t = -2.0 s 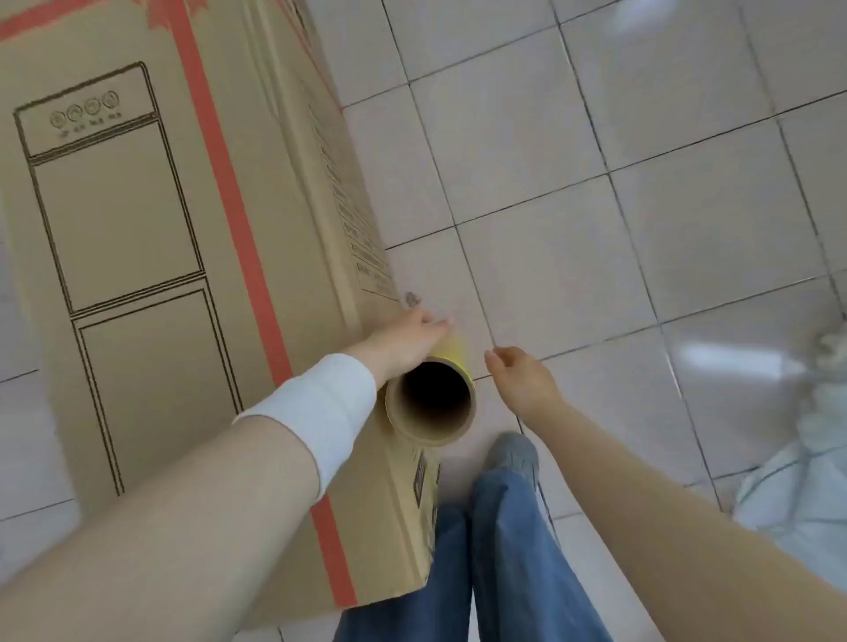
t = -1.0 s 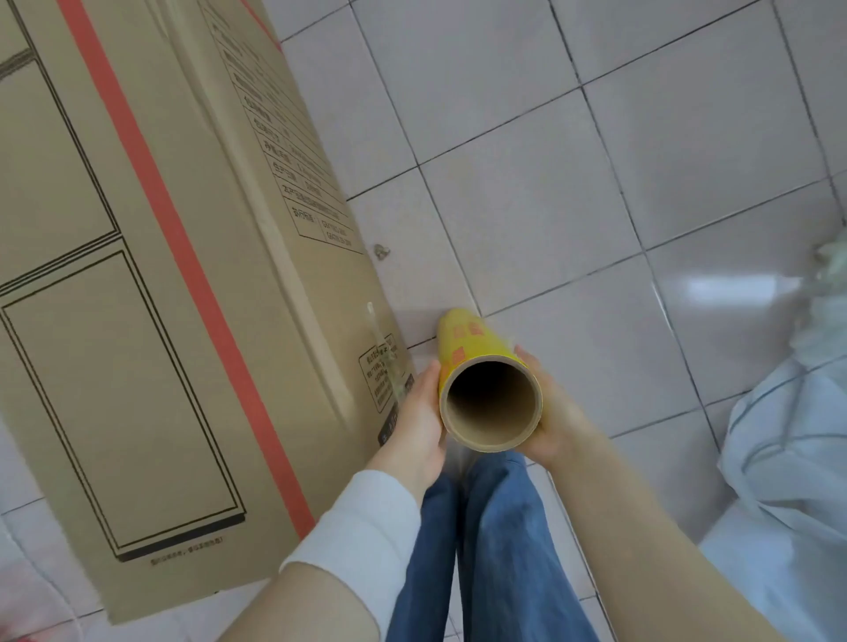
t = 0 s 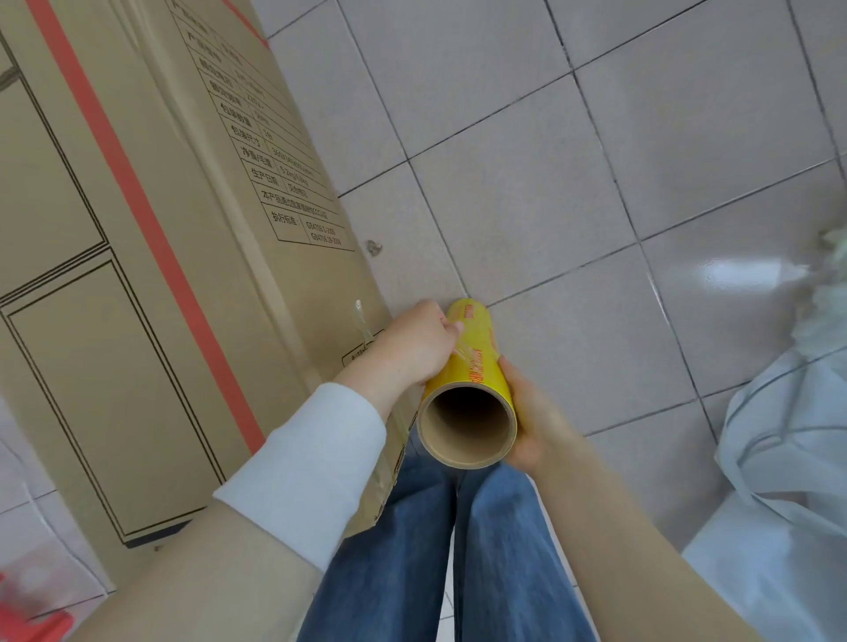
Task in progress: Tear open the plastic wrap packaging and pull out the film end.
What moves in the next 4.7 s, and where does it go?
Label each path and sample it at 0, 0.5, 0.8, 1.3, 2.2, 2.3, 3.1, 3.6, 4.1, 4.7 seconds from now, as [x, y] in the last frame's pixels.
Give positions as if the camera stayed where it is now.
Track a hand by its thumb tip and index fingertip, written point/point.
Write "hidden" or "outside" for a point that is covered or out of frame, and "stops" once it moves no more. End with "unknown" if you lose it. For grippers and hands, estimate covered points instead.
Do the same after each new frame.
yellow roll of plastic wrap: [468, 375] [483, 379] [468, 371] [503, 348] [504, 301] [500, 299] [525, 317] [518, 349] [519, 359] [525, 393]
left hand: [459, 317]/[447, 334] [435, 331]/[441, 346] [397, 320]/[406, 333] [402, 354]/[413, 371] [512, 270]/[463, 252] [507, 272]/[461, 244] [485, 203]/[486, 205] [474, 178]/[475, 195] [447, 157]/[457, 170] [479, 368]/[473, 376]
right hand: [485, 359]/[458, 374] [499, 359]/[489, 374] [473, 351]/[457, 377] [497, 361]/[536, 323] [488, 411]/[538, 309] [489, 372]/[543, 300] [536, 360]/[512, 299] [528, 402]/[513, 326] [528, 403]/[516, 333] [533, 362]/[518, 341]

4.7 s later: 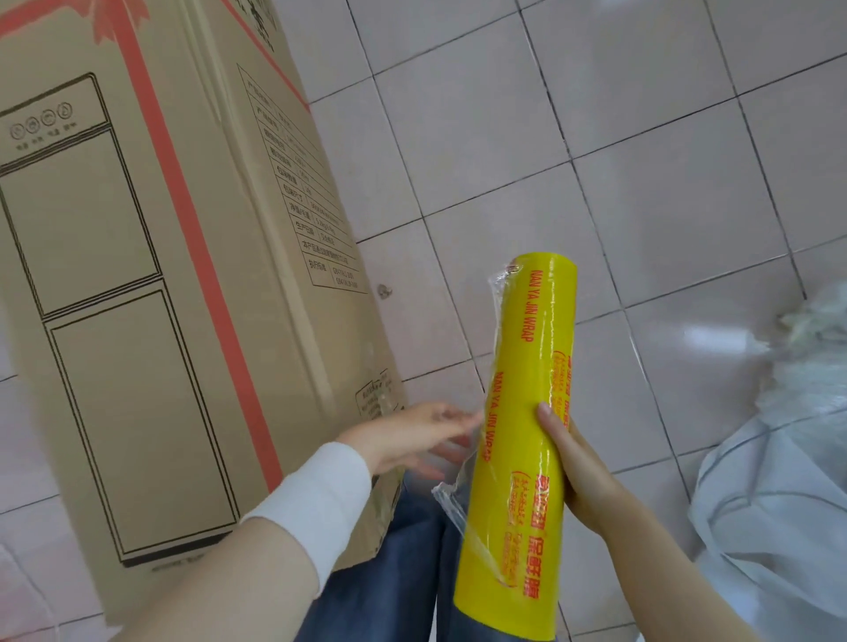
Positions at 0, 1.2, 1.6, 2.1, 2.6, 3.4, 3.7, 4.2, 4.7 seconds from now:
yellow roll of plastic wrap: [524, 441] [491, 545] [465, 524] [423, 525] [417, 521] [413, 525] [420, 516] [415, 518] [414, 518]
left hand: [486, 416]/[476, 421] [381, 536]/[385, 536] [378, 471]/[377, 484] [351, 469]/[373, 465] [409, 510]/[421, 464] [446, 422]/[424, 422] [439, 412]/[434, 420] [416, 416]/[405, 405] [410, 413]/[407, 409]
right hand: [535, 415]/[517, 393] [511, 513]/[486, 510] [480, 485]/[474, 488] [437, 482]/[456, 503] [433, 478]/[455, 499] [437, 485]/[447, 499] [442, 489]/[446, 499] [449, 477]/[460, 492] [449, 471]/[456, 484]

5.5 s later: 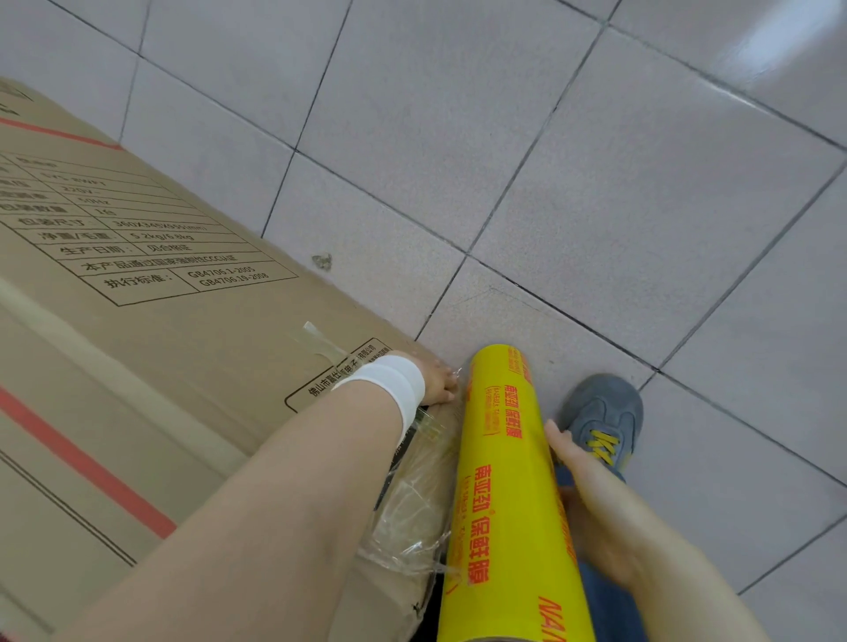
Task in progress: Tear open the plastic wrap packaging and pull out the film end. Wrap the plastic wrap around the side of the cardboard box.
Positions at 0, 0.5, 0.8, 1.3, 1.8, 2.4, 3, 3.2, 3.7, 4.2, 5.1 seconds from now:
yellow roll of plastic wrap: [508, 500] [516, 528] [497, 544] [497, 555] [507, 624] [453, 630] outside outside outside outside outside
left hand: [450, 390]/[453, 373] [441, 391]/[441, 376] [450, 390]/[457, 359] [413, 509]/[403, 476] [413, 505]/[395, 476] outside/[458, 638] outside outside outside outside outside
right hand: [540, 446]/[535, 442] [530, 464]/[559, 476] [510, 457]/[547, 475] [518, 564]/[485, 560] [497, 599]/[518, 578] [473, 633]/[444, 605] outside outside/[457, 632] outside outside outside

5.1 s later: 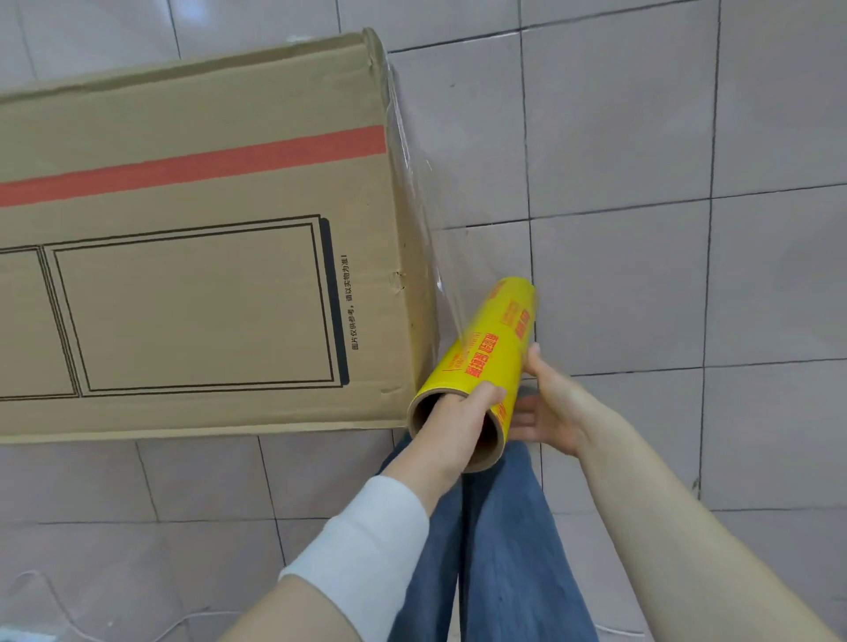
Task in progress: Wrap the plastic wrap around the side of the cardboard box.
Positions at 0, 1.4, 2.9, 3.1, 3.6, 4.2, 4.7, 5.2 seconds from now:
yellow roll of plastic wrap: [482, 360] [435, 443] [450, 492] [439, 491] [387, 494] [324, 498] [283, 505] [272, 499]
left hand: [515, 388]/[509, 381] [499, 489]/[474, 446] [474, 539]/[459, 520] [459, 517]/[452, 521] [419, 541]/[413, 513] [353, 570]/[343, 516] [314, 579]/[316, 516] [277, 549]/[284, 516]
right hand: [522, 343]/[495, 371] [465, 414]/[446, 425] [477, 456]/[447, 457] [466, 454]/[440, 453] [417, 468]/[385, 483] [366, 477]/[334, 476] [330, 475]/[294, 472] [310, 495]/[281, 475]

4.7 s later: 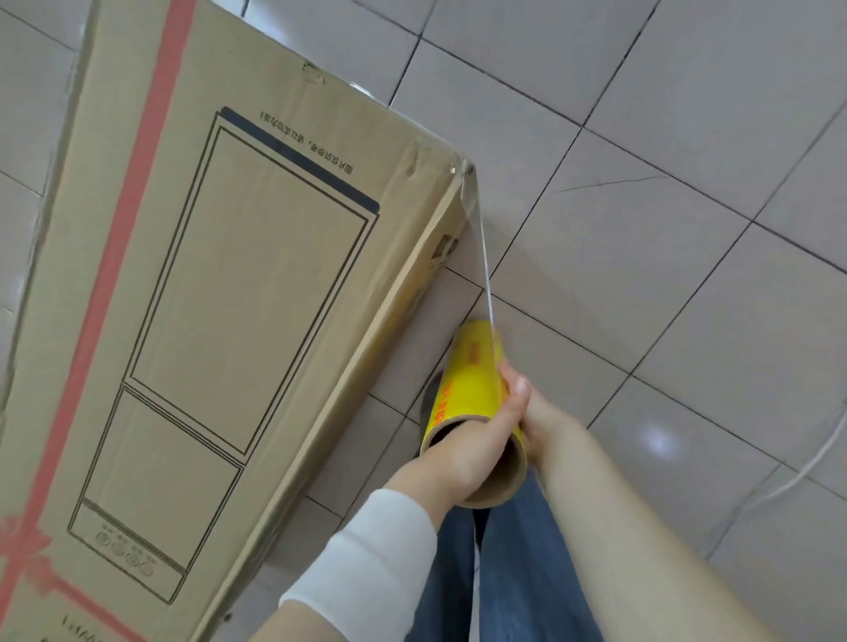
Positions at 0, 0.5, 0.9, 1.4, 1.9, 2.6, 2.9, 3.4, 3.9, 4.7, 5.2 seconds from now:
yellow roll of plastic wrap: [474, 401] [465, 415] [461, 435] [443, 454] [417, 485] [409, 542] [394, 580] [383, 588] [348, 620] outside outside
left hand: [542, 381]/[512, 384] [497, 419]/[491, 417] [442, 455]/[441, 397] [422, 501]/[419, 458] [392, 518]/[396, 464] [390, 603]/[392, 523] outside/[370, 563] outside/[352, 586] outside/[347, 595] outside outside
right hand: [493, 356]/[464, 385] [498, 389]/[459, 403] [491, 385]/[458, 416] [468, 421]/[435, 440] [448, 454]/[427, 471] [438, 512]/[412, 522] [409, 528]/[405, 538] [401, 553]/[394, 549] [373, 566]/[370, 570] [329, 616]/[331, 604] [302, 636]/outside

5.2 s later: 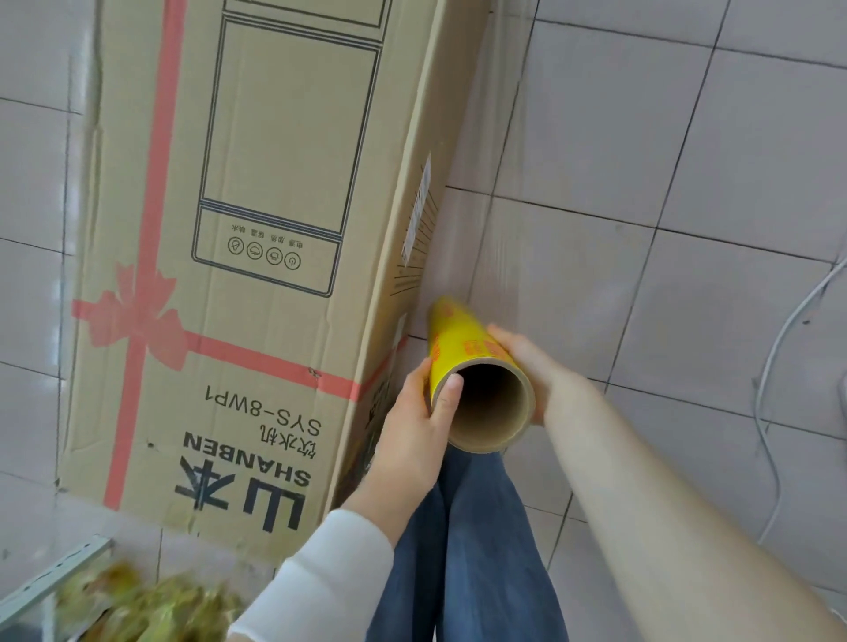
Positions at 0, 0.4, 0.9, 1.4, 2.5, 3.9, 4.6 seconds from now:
yellow roll of plastic wrap: [470, 365] [455, 365] [474, 366] [448, 402] [417, 454] [429, 501] [416, 526]
left hand: [455, 371]/[445, 349] [445, 301]/[475, 341] [448, 358]/[479, 363] [437, 407]/[462, 402] [441, 456]/[442, 454] [433, 495]/[460, 487] [406, 539]/[429, 541]
right hand: [485, 325]/[463, 362] [466, 320]/[440, 357] [485, 337]/[459, 366] [471, 373]/[454, 400] [429, 406]/[414, 441] [434, 446]/[423, 483] [433, 478]/[419, 497]

